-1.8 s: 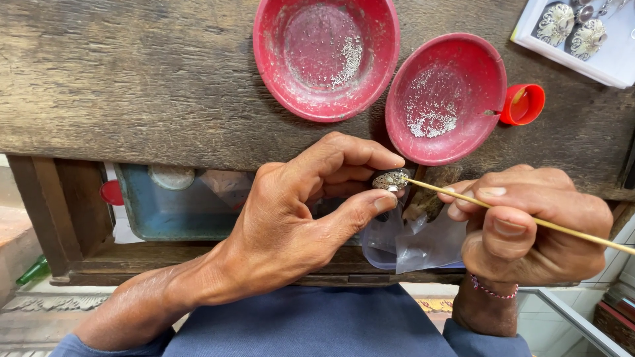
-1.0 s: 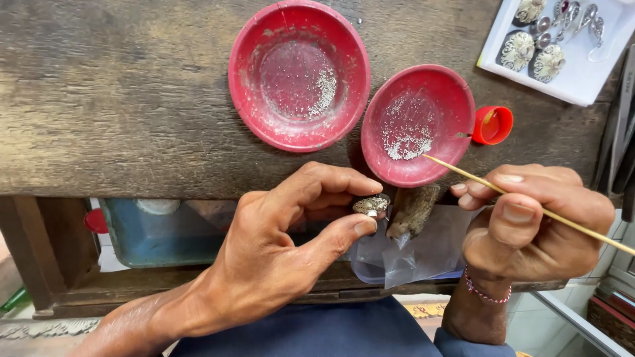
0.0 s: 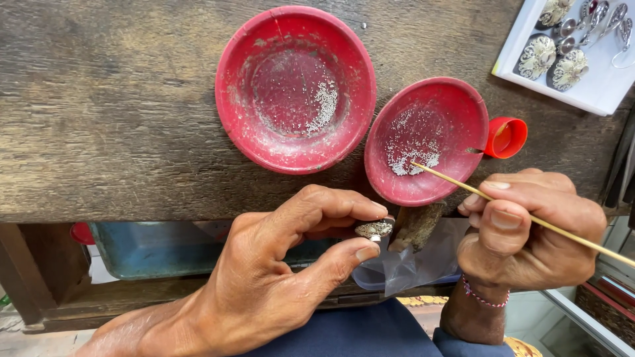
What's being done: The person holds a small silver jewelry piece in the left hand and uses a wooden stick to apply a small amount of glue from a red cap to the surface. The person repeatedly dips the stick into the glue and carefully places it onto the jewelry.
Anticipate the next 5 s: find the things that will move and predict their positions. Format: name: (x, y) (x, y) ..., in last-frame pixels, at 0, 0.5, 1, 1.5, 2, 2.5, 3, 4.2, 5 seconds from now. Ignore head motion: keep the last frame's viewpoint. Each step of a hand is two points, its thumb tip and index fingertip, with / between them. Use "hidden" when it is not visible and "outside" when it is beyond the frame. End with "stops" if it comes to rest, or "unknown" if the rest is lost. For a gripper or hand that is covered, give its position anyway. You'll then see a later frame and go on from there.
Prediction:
thin wooden stick: (526, 214) (529, 213) (535, 214) (536, 214) (535, 214) (540, 210) (541, 210) (533, 218) (531, 218)
right hand: (509, 200)/(501, 190) (515, 199)/(510, 192) (527, 198)/(521, 191) (529, 197)/(521, 189) (524, 200)/(520, 190) (526, 194)/(514, 185) (527, 194)/(515, 182) (507, 202)/(504, 188) (508, 203)/(505, 189)

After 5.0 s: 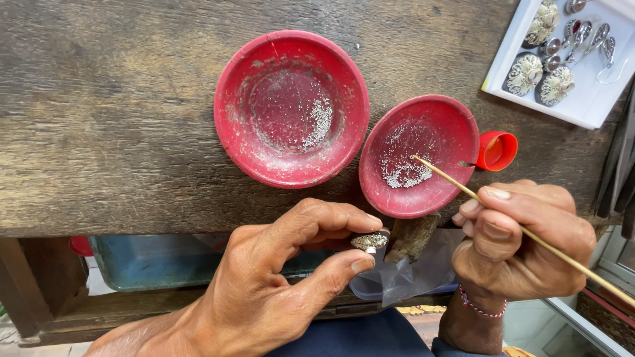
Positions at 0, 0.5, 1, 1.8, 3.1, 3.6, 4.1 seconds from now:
thin wooden stick: (522, 229) (531, 250) (510, 267) (504, 263) (499, 261) stops
left hand: (367, 261)/(372, 227) (367, 266)/(372, 231) (366, 275)/(368, 238) stops
right hand: (499, 214)/(496, 200) (527, 249)/(516, 222) (496, 262)/(486, 245) (485, 259)/(472, 237) (481, 255)/(471, 236) (484, 260)/(479, 242) (491, 263)/(482, 242)

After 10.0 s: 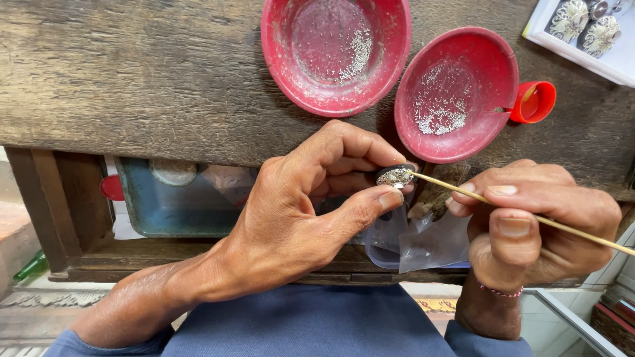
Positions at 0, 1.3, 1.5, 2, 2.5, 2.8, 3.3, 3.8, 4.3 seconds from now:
thin wooden stick: (525, 213) (528, 221) (529, 222) (528, 222) (526, 221) (526, 223) (527, 221) (525, 221) (548, 203)
left hand: (396, 200)/(395, 163) (396, 197)/(397, 164) (397, 197)/(395, 163) (397, 197)/(397, 164) (397, 197)/(395, 163) (395, 198)/(395, 165) (395, 198)/(393, 163) (396, 199)/(396, 165) (399, 201)/(409, 166)
right hand: (509, 201)/(495, 189) (519, 207)/(497, 193) (512, 207)/(493, 194) (508, 206)/(490, 193) (506, 205)/(488, 192) (506, 207)/(486, 193) (506, 205)/(488, 192) (506, 207)/(489, 194) (534, 196)/(516, 182)

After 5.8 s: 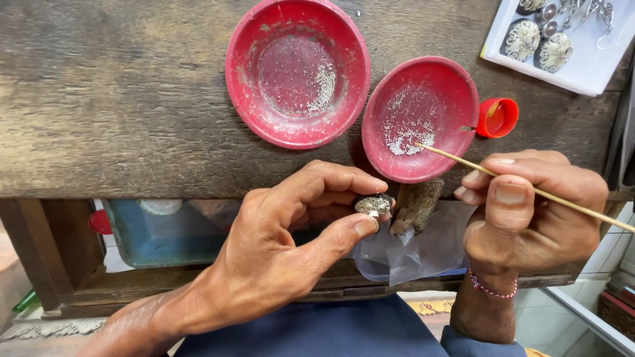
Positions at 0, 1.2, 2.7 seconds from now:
right hand: (513, 169)/(501, 166) (523, 165)/(512, 162) (524, 159)/(514, 158)

